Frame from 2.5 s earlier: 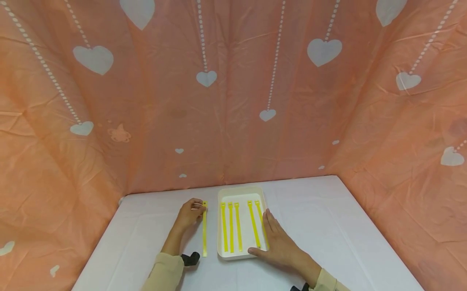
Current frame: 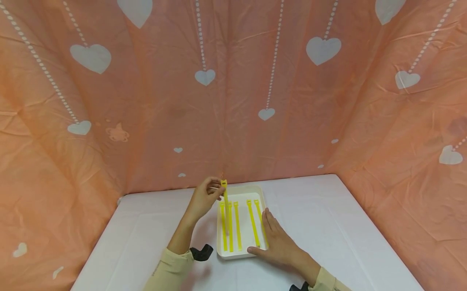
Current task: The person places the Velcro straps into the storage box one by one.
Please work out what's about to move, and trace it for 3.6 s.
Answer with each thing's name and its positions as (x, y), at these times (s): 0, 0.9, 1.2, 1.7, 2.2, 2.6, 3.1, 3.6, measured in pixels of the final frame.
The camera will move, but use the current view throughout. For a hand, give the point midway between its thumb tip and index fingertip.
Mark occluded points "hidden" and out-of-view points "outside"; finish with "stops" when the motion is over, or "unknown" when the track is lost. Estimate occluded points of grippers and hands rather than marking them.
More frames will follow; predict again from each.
yellow Velcro strap: (226, 208) (243, 215) (244, 218) (245, 219) (244, 222) stops
left hand: (221, 186) (238, 195) (238, 194) (240, 196) (239, 202) stops

